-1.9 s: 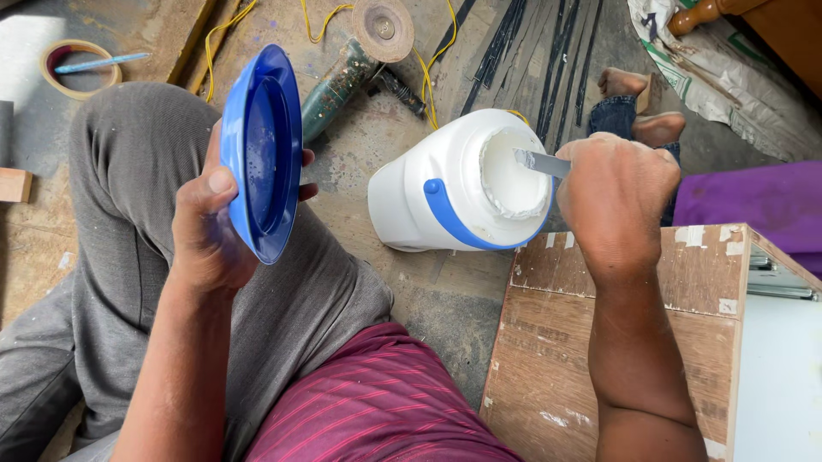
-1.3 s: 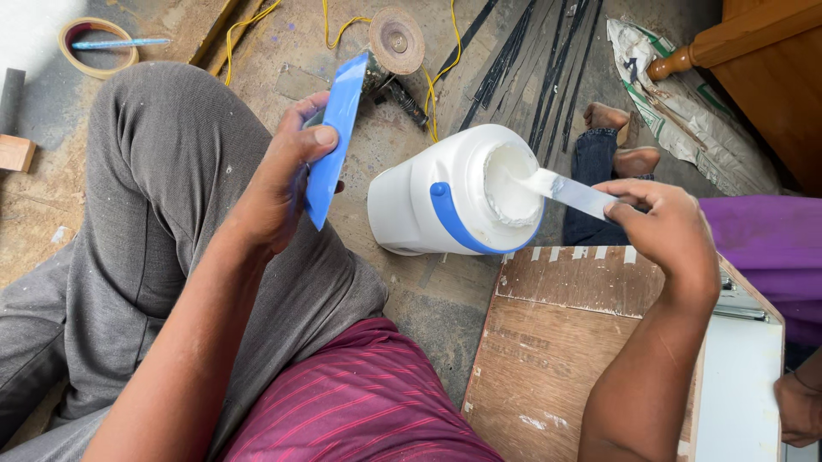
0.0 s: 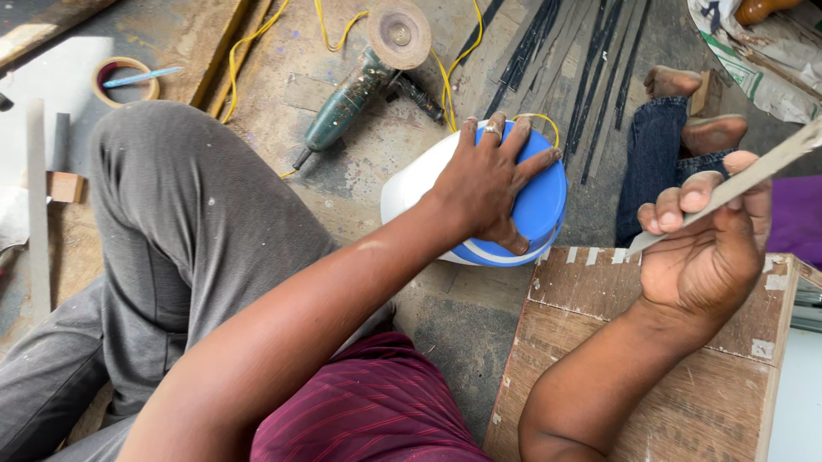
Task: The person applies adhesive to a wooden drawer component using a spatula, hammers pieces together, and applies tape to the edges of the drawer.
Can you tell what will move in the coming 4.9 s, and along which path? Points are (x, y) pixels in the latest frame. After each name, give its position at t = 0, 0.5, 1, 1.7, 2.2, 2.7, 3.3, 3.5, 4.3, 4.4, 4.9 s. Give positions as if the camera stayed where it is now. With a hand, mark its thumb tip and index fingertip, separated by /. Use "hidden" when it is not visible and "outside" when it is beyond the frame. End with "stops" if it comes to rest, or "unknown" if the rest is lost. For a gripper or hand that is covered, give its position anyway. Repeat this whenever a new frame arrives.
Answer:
round blue jug lid: (516, 187) (484, 195) hidden hidden hidden hidden hidden hidden hidden hidden hidden
flat black and grey glue spatula: (732, 189) (393, 79) outside outside outside outside outside outside outside outside outside
left hand: (522, 255)/(554, 149) (289, 166)/(281, 136) outside outside outside outside outside outside outside outside outside
right hand: (730, 209)/(726, 186) (377, 44)/outside outside outside outside outside outside outside outside outside outside

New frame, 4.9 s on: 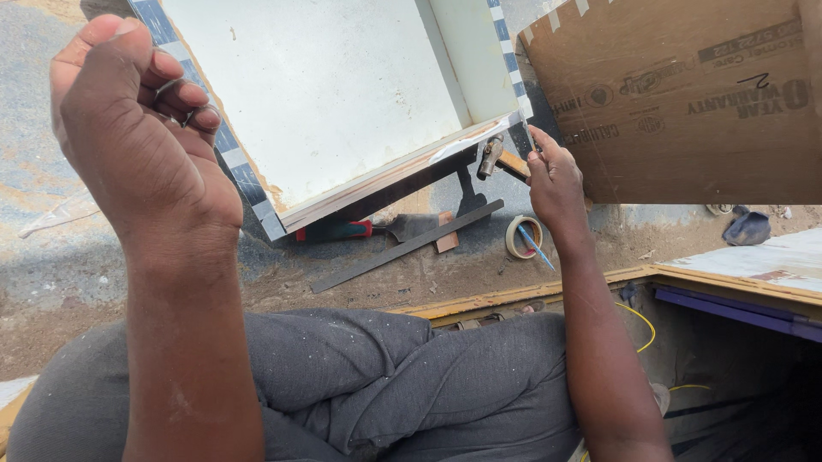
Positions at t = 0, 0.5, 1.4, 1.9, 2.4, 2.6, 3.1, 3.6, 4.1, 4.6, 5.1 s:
flat black and grey glue spatula: (529, 141) (512, 167) (456, 183) (434, 181) (508, 146) (505, 144) (411, 200) (430, 184) (342, 247) (411, 153) (378, 209)
left hand: (131, 43)/(125, 23) (124, 51)/(117, 25) (132, 47)/(130, 56) (137, 44)/(144, 60) (139, 43)/(150, 50) (133, 41)/(152, 50) (112, 54)/(150, 55) (123, 54)/(157, 54) (111, 52)/(149, 49) (136, 63)/(174, 73) (227, 79)/(238, 88)
right hand: (533, 155)/(531, 127) (512, 176)/(507, 143) (467, 200)/(457, 173) (442, 201)/(434, 167) (526, 158)/(521, 127) (515, 155)/(508, 125) (411, 217)/(407, 177) (436, 202)/(425, 162) (356, 267)/(342, 222) (417, 144)/(414, 143) (379, 230)/(374, 189)

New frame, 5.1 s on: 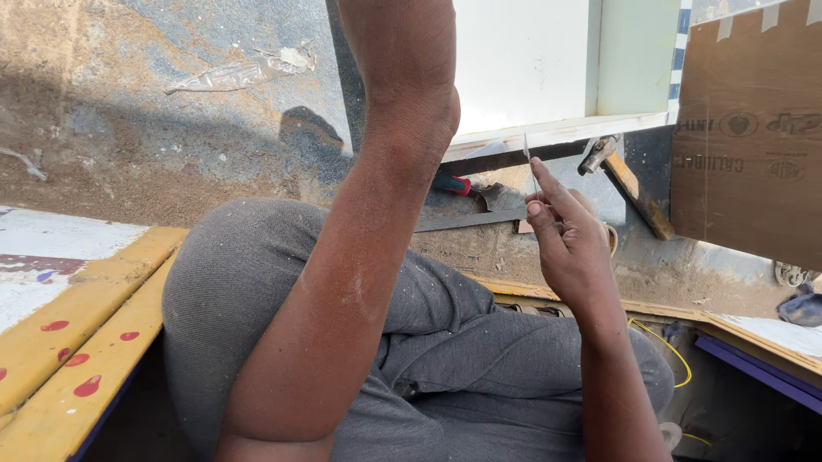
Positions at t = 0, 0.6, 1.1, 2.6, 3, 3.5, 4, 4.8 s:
flat black and grey glue spatula: (534, 177) (491, 215) (467, 202) (466, 234) (483, 213) (514, 208) (513, 219) (566, 210)
left hand: outside/(442, 8) outside/(450, 28) outside/(458, 21) outside/(459, 26) outside/(458, 23) outside/(384, 2) outside/(402, 10) outside/(407, 4)
right hand: (530, 199)/(535, 156) (482, 225)/(496, 167) (450, 216)/(472, 160) (453, 240)/(464, 184) (472, 229)/(485, 172) (501, 219)/(515, 167) (497, 224)/(508, 176) (556, 216)/(562, 169)

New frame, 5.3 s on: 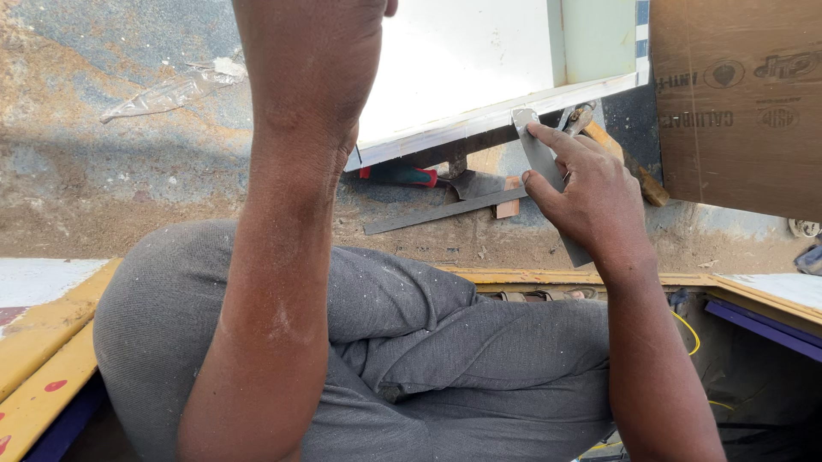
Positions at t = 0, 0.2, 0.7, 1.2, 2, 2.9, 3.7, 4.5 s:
flat black and grey glue spatula: (545, 167) (576, 163) (606, 154) (635, 139) (669, 134) (543, 153) (629, 119) (515, 182)
long grey edge banding strip: (456, 208) (456, 208) (469, 206) (479, 215) (480, 217) (484, 233) (486, 239) (479, 246)
left hand: outside (497, 175)/(459, 180) (453, 232)/(436, 203) (468, 232)/(463, 220) (453, 245)/(454, 219) (470, 248)/(469, 236) (472, 259)/(468, 243) (470, 263)/(472, 250)
right hand: (529, 180)/(538, 130) (558, 170)/(564, 121) (591, 163)/(594, 122) (631, 155)/(632, 112) (669, 156)/(673, 118) (554, 179)/(545, 138) (641, 134)/(647, 92) (528, 201)/(522, 157)

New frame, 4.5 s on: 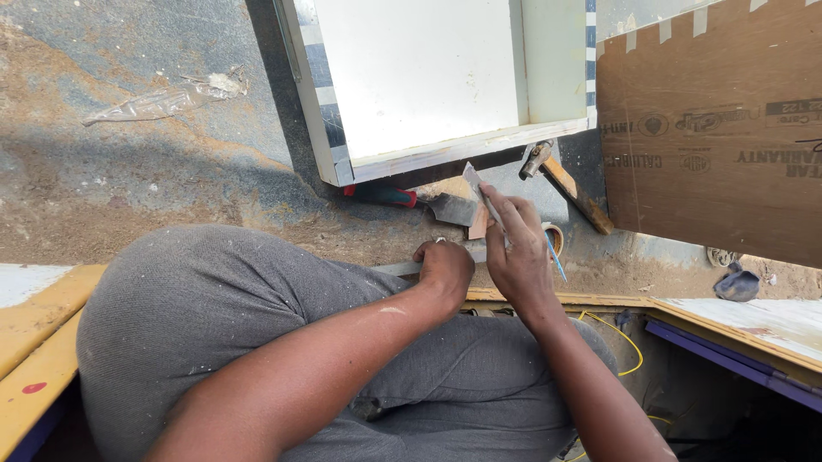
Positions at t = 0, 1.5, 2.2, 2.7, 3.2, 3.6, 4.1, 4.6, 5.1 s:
flat black and grey glue spatula: (487, 200) (444, 192) outside outside outside outside outside outside outside
long grey edge banding strip: (450, 262) (435, 266) (647, 319) outside outside outside stops
left hand: (441, 278)/(443, 265) (439, 287)/(436, 272) (580, 354)/(580, 331) outside outside outside outside outside outside
right hand: (498, 218)/(494, 179) (444, 213)/(441, 171) outside/(771, 459) outside outside outside outside outside/(606, 460) outside

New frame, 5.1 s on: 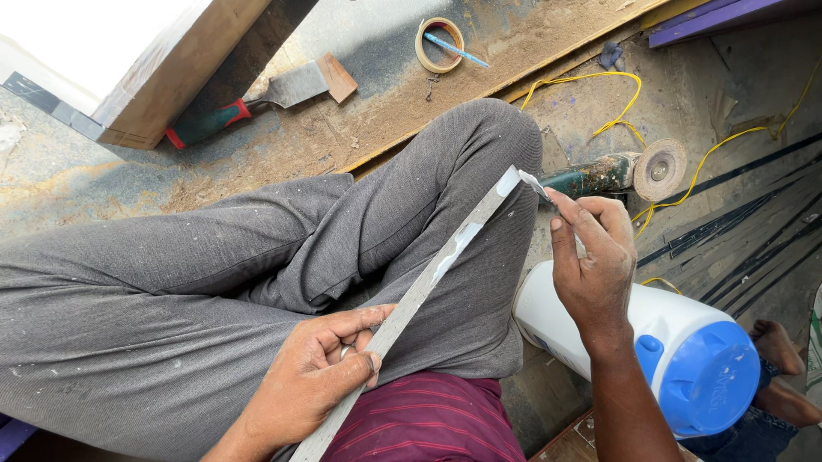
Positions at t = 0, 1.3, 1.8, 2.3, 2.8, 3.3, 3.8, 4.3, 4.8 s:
flat black and grey glue spatula: (546, 196) (480, 281) (530, 205) (500, 279) (532, 278) (505, 254) (486, 291) (532, 228) (473, 348)
long grey edge banding strip: (403, 314) (410, 325) (420, 316) (424, 310) (444, 298) (444, 280) (455, 264) (457, 254) (459, 261)
left hand: (372, 363)/(402, 313) (391, 361)/(413, 309) (403, 346)/(428, 294) (411, 339)/(431, 291) (414, 350)/(427, 310) (401, 375)/(418, 368) (419, 356)/(433, 322) (397, 374)/(411, 331) (408, 382)/(429, 338)
right hand: (556, 218)/(554, 190) (491, 305)/(480, 273) (544, 217)/(539, 195) (506, 292)/(509, 269) (537, 284)/(533, 259) (511, 262)/(503, 241) (492, 303)/(488, 280) (536, 236)/(532, 213) (487, 356)/(482, 335)

